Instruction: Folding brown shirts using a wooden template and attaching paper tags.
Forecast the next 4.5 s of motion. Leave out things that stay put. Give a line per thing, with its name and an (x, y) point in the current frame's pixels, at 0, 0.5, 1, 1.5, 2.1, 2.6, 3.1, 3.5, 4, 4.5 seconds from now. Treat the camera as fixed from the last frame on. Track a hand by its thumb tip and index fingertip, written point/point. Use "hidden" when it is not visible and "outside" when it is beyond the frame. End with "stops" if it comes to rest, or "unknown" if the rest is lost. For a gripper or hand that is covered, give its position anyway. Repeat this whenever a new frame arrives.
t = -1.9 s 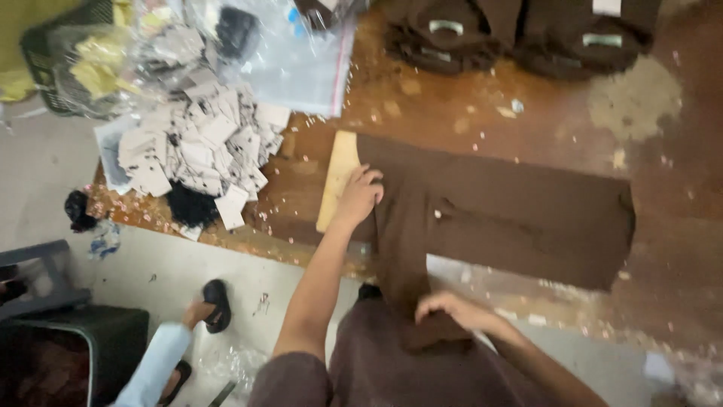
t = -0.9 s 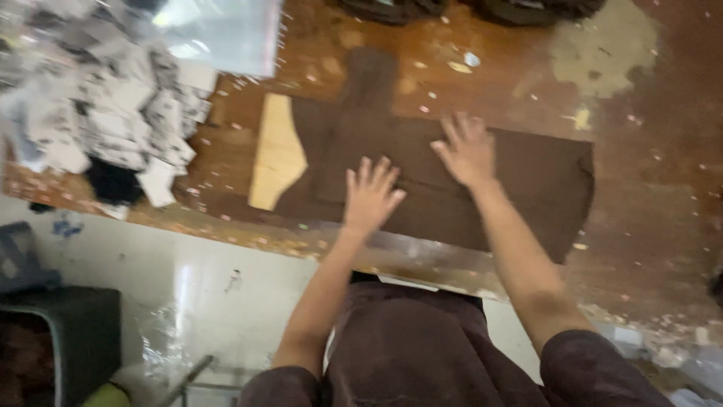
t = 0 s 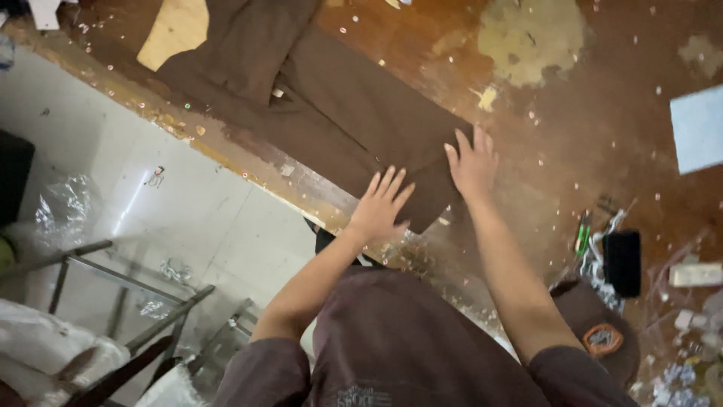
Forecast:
brown shirt: (333, 107) (302, 110) (283, 100) (184, 41) (191, 43) (249, 101) (259, 107) (266, 99) (232, 102) (80, 4)
wooden folding template: (175, 29) (175, 29) (175, 29) (175, 29) outside (324, 157) (353, 135) (456, 165) (495, 145) (495, 145)
left hand: (409, 225)/(413, 184) (368, 189)/(366, 187) (327, 180)/(310, 165) (154, 70)/(168, 90) (117, 60)/(121, 68) (242, 172)/(244, 168) (264, 170)/(255, 169) (268, 159)/(269, 161) (240, 161)/(244, 165) (89, 65)/(66, 42)
right hand: (449, 146)/(459, 131) (411, 99)/(409, 99) (391, 145)/(380, 135) outside (248, 5)/(261, 2) (311, 92)/(304, 86) (343, 153)/(345, 155) (501, 195)/(503, 193) (267, 137)/(270, 99) (116, 49)/(125, 15)

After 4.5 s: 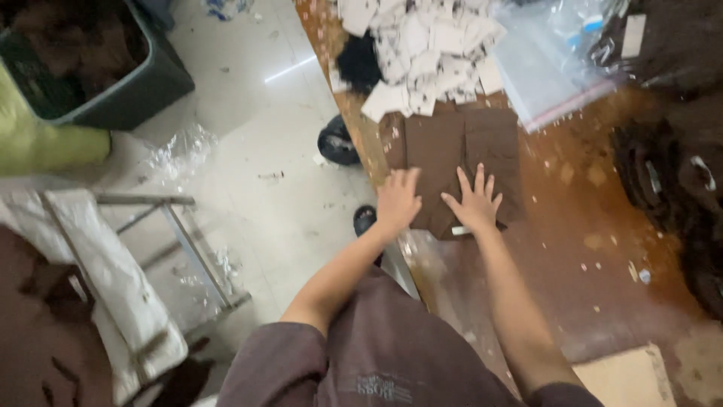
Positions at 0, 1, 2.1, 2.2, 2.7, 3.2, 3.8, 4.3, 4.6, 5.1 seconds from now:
brown shirt: (458, 167) (454, 148) (478, 254) (478, 254) (479, 246) (484, 261) stops
white paper tag: hidden (465, 58) (487, 324) (494, 330) (541, 370) (494, 355) (500, 367) (527, 370) (529, 374) (511, 367)
left hand: (420, 197)/(416, 172) (451, 180)/(457, 162) (475, 293)/(474, 290) (479, 299)/(478, 297) (487, 307)/(482, 296) (498, 313)/(499, 313) (492, 282)/(488, 283) (505, 306)/(494, 270) (505, 322)/(512, 292) (500, 338)/(521, 319)
right hand: (442, 195)/(461, 171) (476, 83)/(479, 80) (491, 274)/(489, 278) (504, 277)/(501, 281) (528, 312)/(528, 316) (488, 302)/(485, 299) (489, 330)/(490, 323) (515, 335)/(516, 322) (486, 342)/(490, 331) (499, 325)/(501, 320)

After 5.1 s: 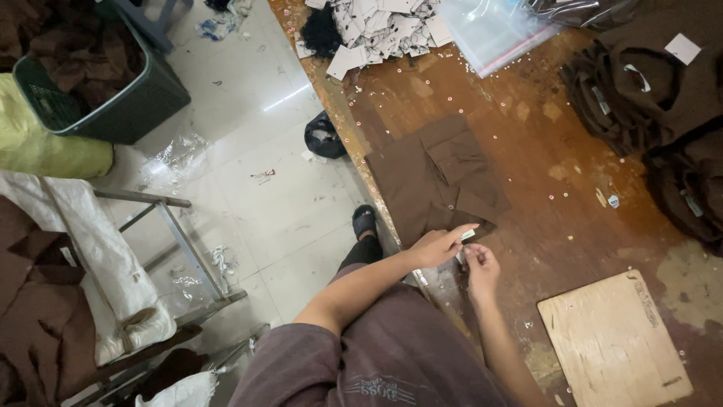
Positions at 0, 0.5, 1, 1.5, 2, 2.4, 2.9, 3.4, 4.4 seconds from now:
brown shirt: (436, 181) (436, 181) (436, 181) (433, 179) (451, 152) (453, 139) (457, 140) (461, 140) (665, 36)
white paper tag: (461, 257) (457, 261) (455, 256) (458, 251) (446, 170) (446, 170) (446, 170) (446, 170) outside
left hand: (457, 247)/(475, 225) (458, 245)/(473, 221) (461, 244)/(472, 219) (453, 235)/(456, 220) (429, 202)/(433, 184) (418, 207)/(426, 183) (417, 208)/(428, 188) (422, 203)/(429, 182) (581, 66)/(577, 23)
right hand: (466, 252)/(468, 248) (462, 248)/(463, 244) (465, 247)/(465, 244) (459, 255)/(477, 249) (482, 192)/(498, 173) (466, 189)/(475, 169) (455, 206)/(458, 189) (450, 203)/(457, 178) (663, 92)/(699, 88)

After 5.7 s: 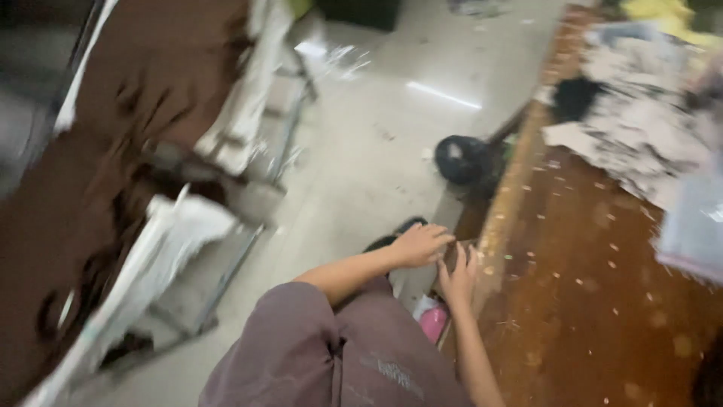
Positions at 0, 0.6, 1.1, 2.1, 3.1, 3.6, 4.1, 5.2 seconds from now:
brown shirt: (169, 68) (169, 68) (169, 68) (215, 22) (376, 296) outside (526, 368) (526, 382)
left hand: (442, 257)/(452, 241) (267, 165)/(264, 148) (195, 89)/(178, 67) (243, 41)/(242, 31) (419, 259)/(425, 250) (532, 292)/(508, 296) (588, 295)/(606, 302) (601, 338)/(631, 342)
right hand: (440, 265)/(458, 244) (279, 160)/(272, 134) (245, 17)/outside outside (303, 384)/(310, 387) unknown

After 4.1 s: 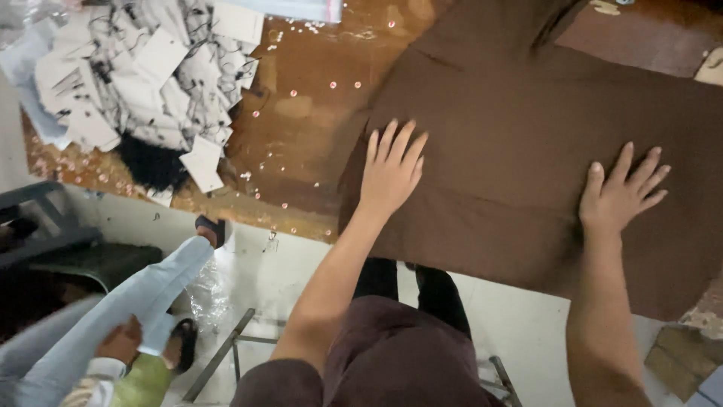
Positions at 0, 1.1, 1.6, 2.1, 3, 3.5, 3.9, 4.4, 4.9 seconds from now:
wooden folding template: (712, 66) (712, 66) outside outside (611, 140) (482, 132) (401, 131) (403, 138) (375, 127)
brown shirt: (520, 158) (532, 145) (545, 147) (559, 151) (559, 151) (559, 151) (559, 151) (559, 151) (528, 203)
left hand: (418, 157)/(423, 137) (470, 106)/(470, 66) (628, 182)/(651, 151) (440, 111)/(450, 93) (395, 140)/(371, 103) (323, 194)/(320, 167) (324, 193)/(307, 175) (327, 200)/(304, 183) (377, 275)/(376, 260)
right hand: (597, 160)/(631, 143) (687, 151)/outside outside unknown

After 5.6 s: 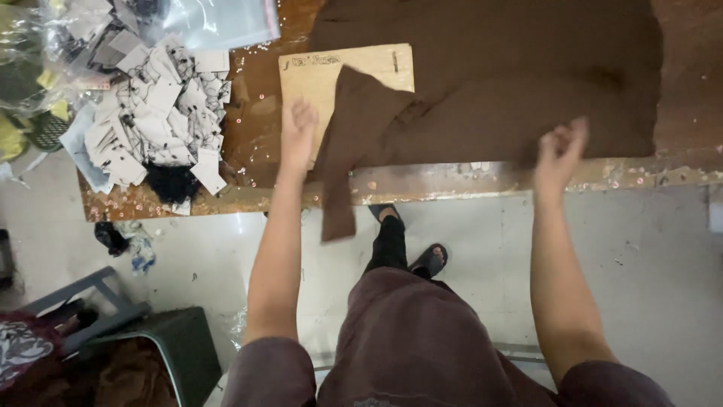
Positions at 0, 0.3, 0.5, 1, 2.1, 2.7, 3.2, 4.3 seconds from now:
brown shirt: (497, 85) (492, 76) (490, 62) (483, 59) (489, 89) (473, 111) (473, 102) (484, 104)
left hand: (315, 112)/(303, 102) (337, 195)/(321, 193) (356, 171)/(353, 173) (382, 138)/(377, 118) (359, 29)/(347, 29) (346, 100)/(348, 98) (346, 101)/(346, 104) (408, 116)/(397, 92)
right hand: (557, 135)/(583, 123) (576, 143)/(601, 142) (422, 187)/(420, 162) outside outside outside (538, 138)/(521, 148) (393, 59)/(392, 37)

